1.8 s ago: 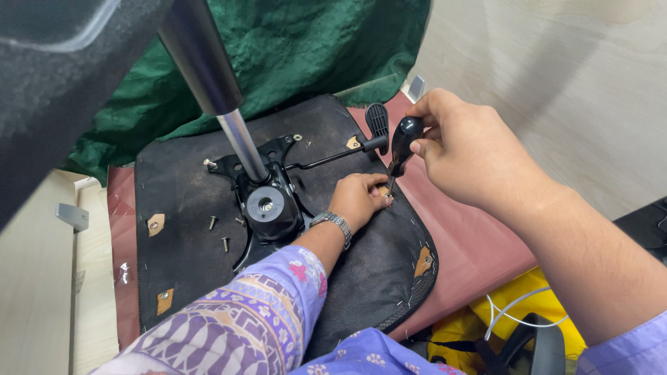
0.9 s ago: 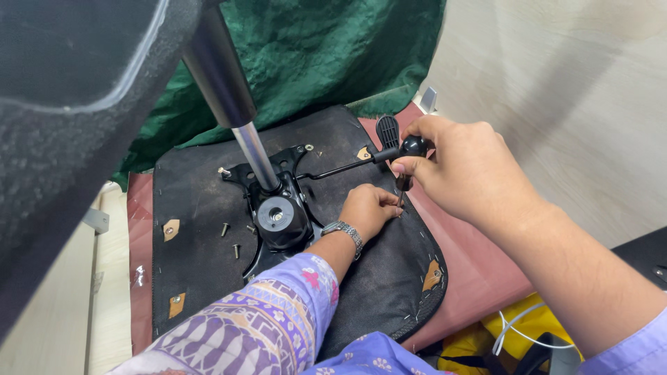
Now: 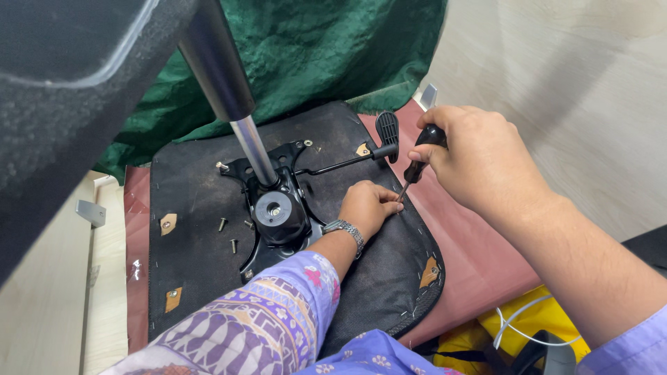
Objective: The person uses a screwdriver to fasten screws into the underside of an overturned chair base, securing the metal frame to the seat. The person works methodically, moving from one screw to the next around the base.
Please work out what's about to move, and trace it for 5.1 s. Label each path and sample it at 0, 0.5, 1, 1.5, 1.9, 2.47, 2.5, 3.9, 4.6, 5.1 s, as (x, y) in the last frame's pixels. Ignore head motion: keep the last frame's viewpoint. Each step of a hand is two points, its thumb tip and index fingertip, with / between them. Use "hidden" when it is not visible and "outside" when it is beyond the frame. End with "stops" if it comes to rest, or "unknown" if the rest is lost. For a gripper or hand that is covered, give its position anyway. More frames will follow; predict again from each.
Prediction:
black-handled screwdriver: (419, 161) (421, 163) (419, 161) (420, 165) (425, 172) (434, 203) (432, 205) (389, 191) (446, 147) (444, 98)
small silver screw: (233, 246) (233, 246) (233, 246) (233, 246) (233, 246) (233, 246) (233, 246) hidden (293, 243) (381, 131)
left hand: (400, 207)/(399, 200) (400, 209)/(401, 202) (399, 208)/(400, 197) (399, 208)/(399, 199) (393, 206)/(394, 198) (379, 195)/(372, 195) (376, 192)/(369, 194) (261, 236)/(256, 224) (298, 253)/(298, 240) (377, 138)/(374, 124)
right hand: (413, 151)/(423, 129) (408, 152)/(443, 146) (421, 149)/(414, 133) (415, 148)/(431, 132) (425, 163)/(432, 143) (432, 202)/(442, 160) (428, 205)/(441, 163) (393, 149)/(383, 155) (440, 120)/(451, 89) (450, 86)/(466, 54)

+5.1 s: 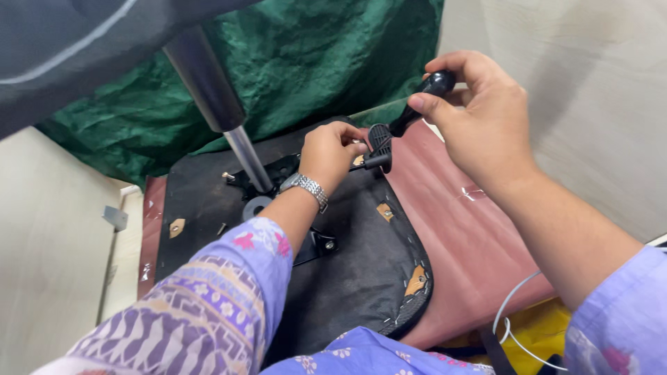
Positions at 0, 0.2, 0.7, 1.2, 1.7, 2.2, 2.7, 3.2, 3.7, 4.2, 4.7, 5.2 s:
black-handled screwdriver: (413, 110) (402, 111) (386, 119) (380, 119) (368, 116) (362, 115) (361, 112) (356, 109) (355, 111) (353, 109) stops
small silver screw: (360, 143) (351, 152) (348, 159) (347, 162) (348, 164) (352, 164) (359, 156) (353, 154) stops
left hand: (361, 149)/(358, 137) (349, 154)/(352, 138) (347, 164)/(348, 153) (346, 169)/(350, 160) (350, 172)/(351, 162) (351, 171)/(354, 162) (356, 165)/(356, 159) stops
right hand: (416, 99)/(429, 70) (404, 102)/(419, 74) (385, 111)/(398, 84) (378, 105)/(390, 80) (358, 106)/(369, 76) (352, 104)/(357, 71) (344, 102)/(355, 75) (344, 97)/(350, 69) (347, 93)/(343, 74) (354, 90)/(345, 69) (351, 87)/(352, 71) (360, 84)/(347, 63)

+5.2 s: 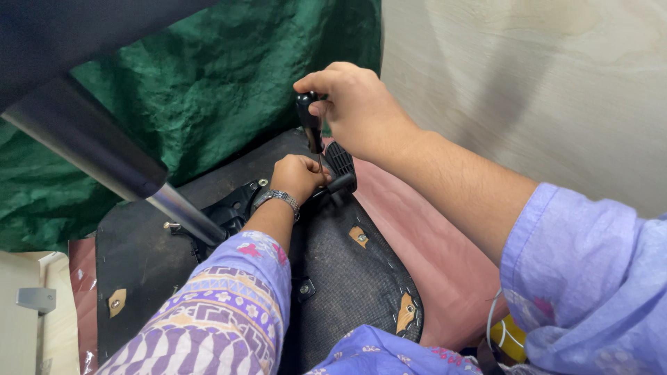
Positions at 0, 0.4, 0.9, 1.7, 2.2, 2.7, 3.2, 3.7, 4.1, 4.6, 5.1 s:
black-handled screwdriver: (312, 127) (322, 130) (322, 133) (318, 136) (308, 137) (310, 133) (309, 142) (304, 134) (310, 141) (314, 136) (315, 136)
right hand: (316, 104)/(299, 84) (309, 113)/(297, 85) (308, 127)/(337, 104) (325, 125)/(300, 102) (307, 122)/(279, 94) (286, 119)/(285, 85) (299, 136)/(296, 113) (304, 116)/(287, 98) (316, 133)/(294, 113) (309, 127)/(286, 86) (299, 128)/(297, 85)

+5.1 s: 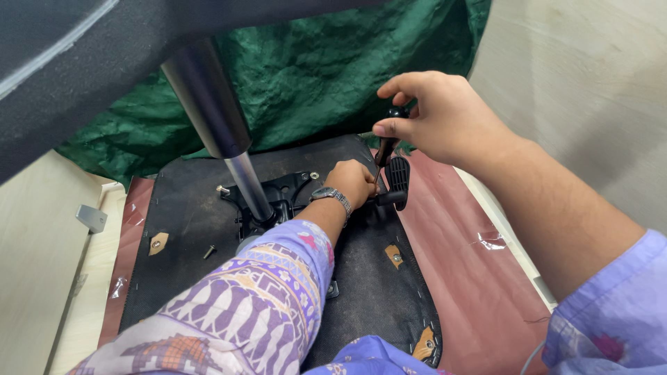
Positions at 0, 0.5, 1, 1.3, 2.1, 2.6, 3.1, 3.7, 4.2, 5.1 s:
right hand: (376, 132)/(384, 92) (383, 121)/(416, 110) (380, 122)/(413, 109) (392, 130)/(389, 112) (375, 122)/(412, 111) (386, 109)/(398, 100) (374, 123)/(409, 109) (387, 116)/(419, 108) (370, 117)/(407, 106) (386, 122)/(373, 89)

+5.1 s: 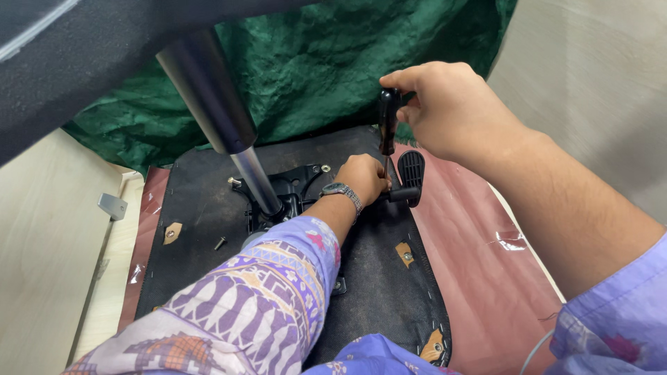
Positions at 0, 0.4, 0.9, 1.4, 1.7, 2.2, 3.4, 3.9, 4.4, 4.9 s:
black-handled screwdriver: (388, 128) (391, 131) (393, 132) (396, 144) (403, 143) (397, 136) (403, 134) (388, 135) (397, 137) (394, 136)
right hand: (399, 113)/(385, 78) (379, 109)/(416, 95) (390, 106)/(393, 91) (387, 134)/(385, 97) (403, 141)/(392, 111) (378, 122)/(410, 105) (389, 112)/(402, 87) (372, 122)/(396, 94) (385, 119)/(428, 108) (384, 123)/(412, 107)

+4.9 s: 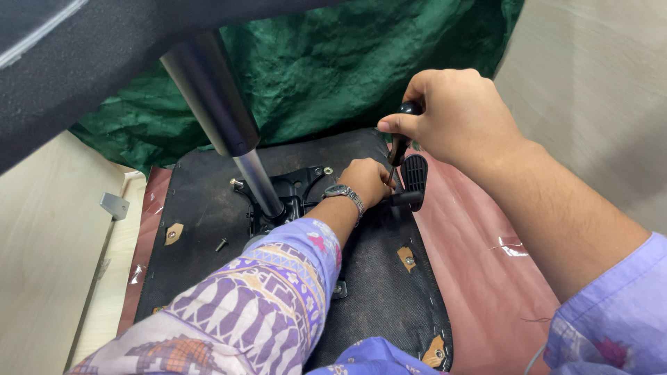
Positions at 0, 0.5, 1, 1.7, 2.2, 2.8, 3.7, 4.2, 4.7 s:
right hand: (390, 127)/(418, 112) (393, 148)/(393, 129) (394, 113)/(409, 97) (402, 128)/(390, 97) (392, 122)/(385, 89) (401, 130)/(397, 84) (397, 155)/(387, 129) (390, 125)/(413, 113) (393, 124)/(417, 105)

